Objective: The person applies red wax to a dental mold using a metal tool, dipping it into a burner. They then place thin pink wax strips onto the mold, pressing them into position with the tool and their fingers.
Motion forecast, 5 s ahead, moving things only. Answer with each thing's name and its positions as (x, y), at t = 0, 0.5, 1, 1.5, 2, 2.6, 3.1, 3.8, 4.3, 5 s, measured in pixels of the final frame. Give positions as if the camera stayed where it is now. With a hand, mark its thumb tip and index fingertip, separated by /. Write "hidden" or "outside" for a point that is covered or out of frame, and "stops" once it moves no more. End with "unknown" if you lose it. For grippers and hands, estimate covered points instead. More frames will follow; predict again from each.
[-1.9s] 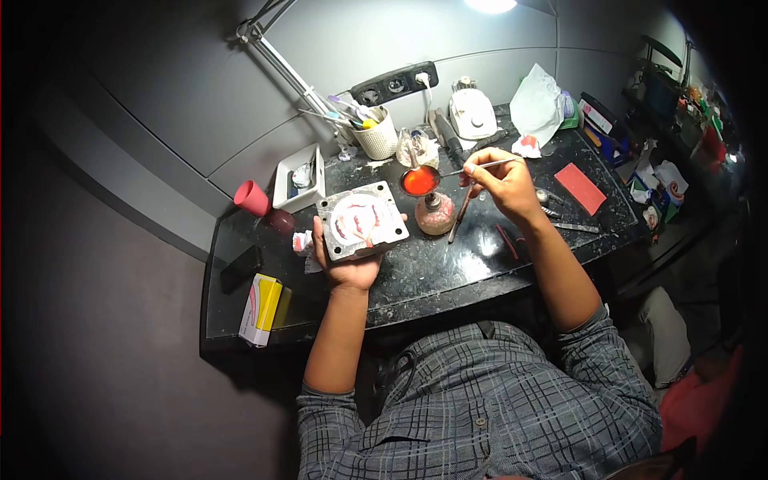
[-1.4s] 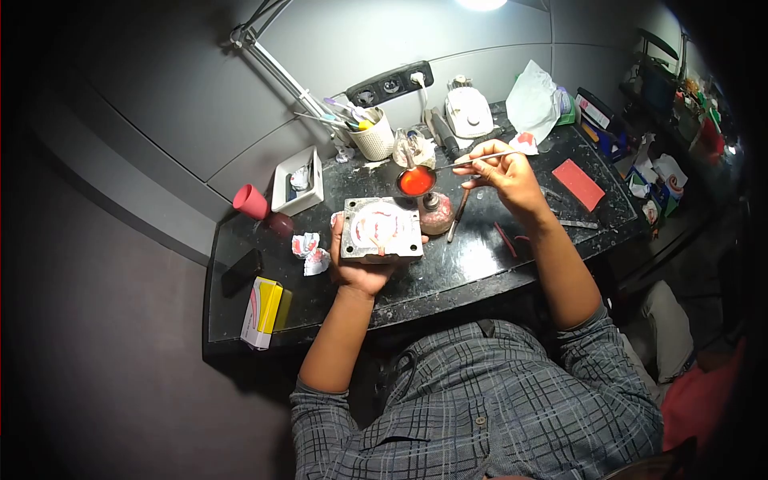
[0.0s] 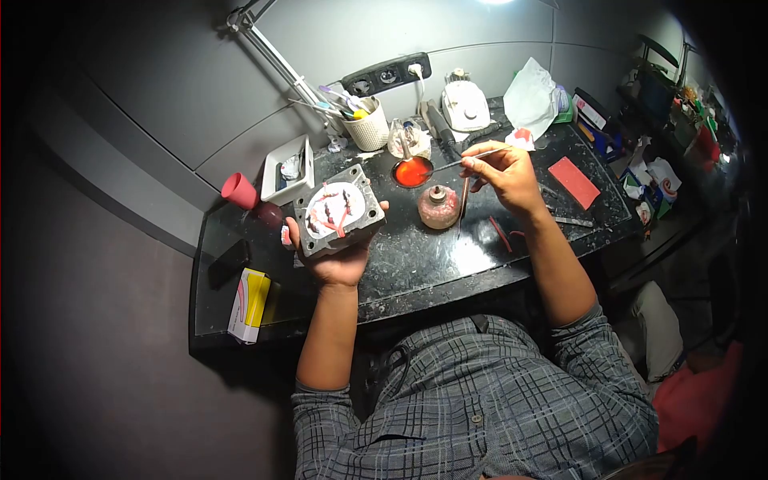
metal dental flask with white plaster mold: (337, 210) (352, 218) stops
thin metal wax tool: (463, 161) (482, 170) (418, 214) (416, 217) (463, 164) (412, 211) (411, 213) (470, 164) (440, 185) (408, 212)
left hand: (282, 218)/(330, 173) (303, 220)/(335, 189) (311, 211)/(346, 186) stops
right hand: (468, 158)/(464, 152) (485, 163)/(482, 165) (424, 207)/(419, 203) (422, 210)/(418, 206) (464, 158)/(463, 158) (419, 201)/(416, 200) (418, 203)/(415, 202) (466, 159)/(466, 157) (443, 177)/(439, 178) (412, 204)/(411, 203)

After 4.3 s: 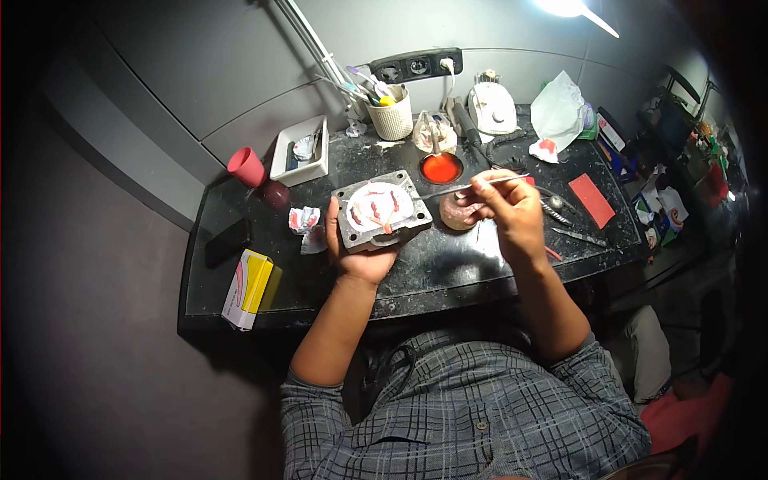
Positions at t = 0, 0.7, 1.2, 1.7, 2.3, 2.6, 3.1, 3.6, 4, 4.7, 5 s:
thin metal wax tool: (474, 186) (438, 210) (441, 208) (443, 207) (503, 175) (502, 171) (520, 178) (448, 202) (444, 206) (472, 193) (493, 174)
right hand: (479, 178)/(474, 178) (445, 202)/(442, 200) (447, 200)/(444, 199) (449, 199)/(446, 198) (502, 169)/(499, 167) (502, 166)/(501, 164) (525, 169)/(523, 169) (455, 195)/(452, 192) (448, 198)/(445, 197) (467, 188)/(464, 187) (494, 166)/(492, 168)

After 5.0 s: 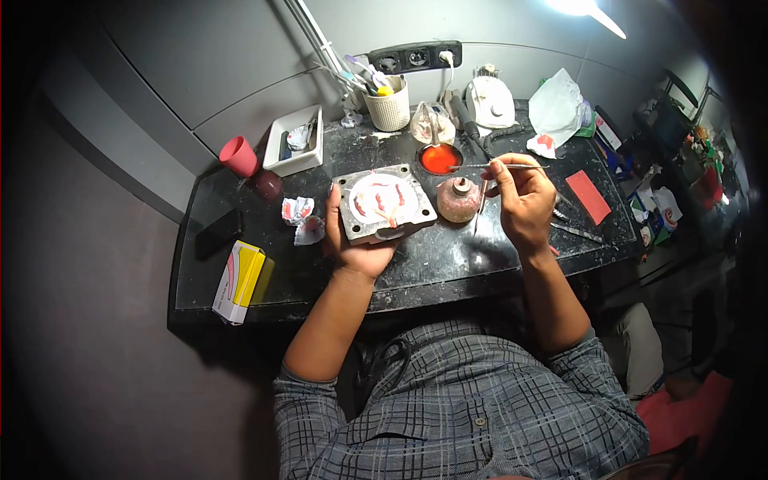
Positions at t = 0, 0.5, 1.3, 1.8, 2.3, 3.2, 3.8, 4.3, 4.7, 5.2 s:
thin metal wax tool: (494, 167) (458, 194) (460, 194) (497, 166) (453, 202) (453, 202) (456, 200) (483, 180) (493, 164) (460, 194)
right hand: (496, 159)/(493, 160) (464, 186)/(460, 184) (463, 188)/(460, 187) (499, 160)/(496, 157) (461, 196)/(455, 192) (457, 196)/(454, 194) (458, 194)/(457, 192) (478, 175)/(476, 174) (493, 158)/(492, 158) (464, 188)/(461, 187)

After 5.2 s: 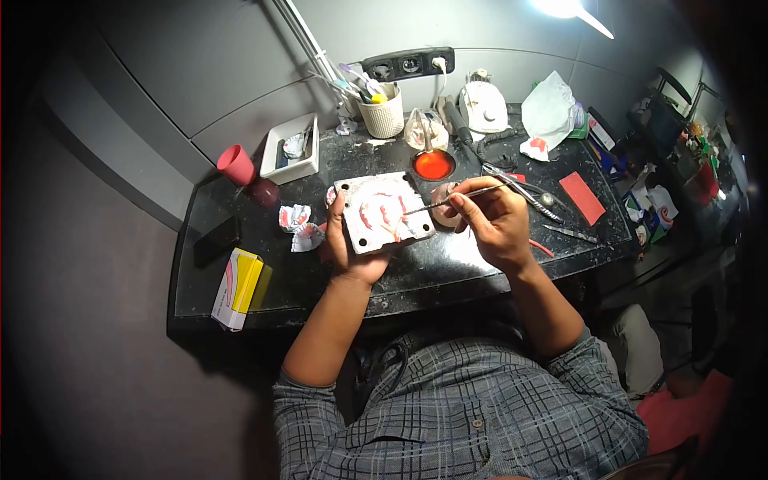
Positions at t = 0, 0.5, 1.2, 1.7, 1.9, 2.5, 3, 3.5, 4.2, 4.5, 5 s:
thin metal wax tool: (452, 199) (452, 201) (451, 204) (506, 174) (507, 170) (508, 175) (450, 200) (449, 202) (478, 184) (503, 175) (505, 175)

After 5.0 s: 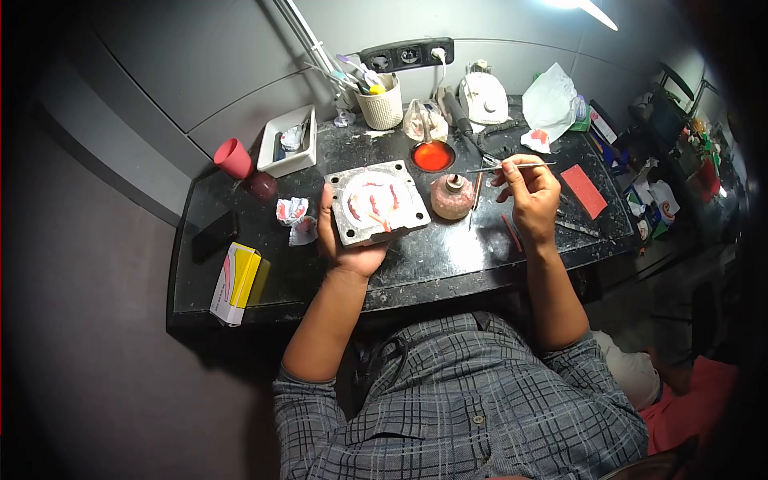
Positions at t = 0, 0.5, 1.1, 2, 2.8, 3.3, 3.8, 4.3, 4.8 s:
metal dental flask with white plaster mold: (377, 202) (377, 202) (376, 202) (385, 210) stops
thin metal wax tool: (505, 167) (505, 167) (447, 207) (462, 194) (447, 193) (450, 189) (486, 174) (441, 200) (448, 197)
left hand: (320, 183)/(366, 166) (321, 183)/(366, 167) (320, 183)/(367, 166) (327, 186)/(379, 167) stops
right hand: (506, 160)/(505, 161) (508, 160)/(506, 161) (462, 198)/(455, 197) (470, 191)/(464, 181) (453, 185)/(448, 177) (460, 181)/(455, 174) (490, 167)/(486, 165) (451, 192)/(446, 186) (455, 191)/(450, 186)

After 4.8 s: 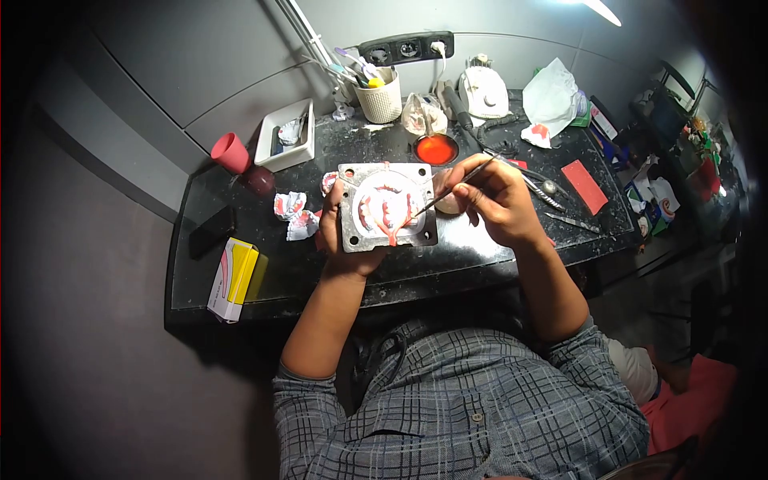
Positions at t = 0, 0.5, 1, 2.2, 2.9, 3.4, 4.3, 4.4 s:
metal dental flask with white plaster mold: (388, 206) (385, 205) (386, 205) (372, 200) (359, 191) stops
thin metal wax tool: (449, 191) (505, 158) (500, 161) (510, 174) (404, 215) (407, 223) (404, 229) (412, 232)
left hand: (332, 178)/(379, 162) (328, 179)/(373, 160) (327, 178)/(373, 160) (313, 182)/(364, 158) (298, 189)/(340, 158) (294, 192)/(339, 159) stops
right hand: (456, 185)/(452, 180) (512, 150)/(508, 149) (508, 154)/(503, 152) (510, 168)/(506, 168) (411, 226)/(407, 208) (416, 238)/(413, 219) (415, 244)/(411, 228) (423, 246)/(418, 230)

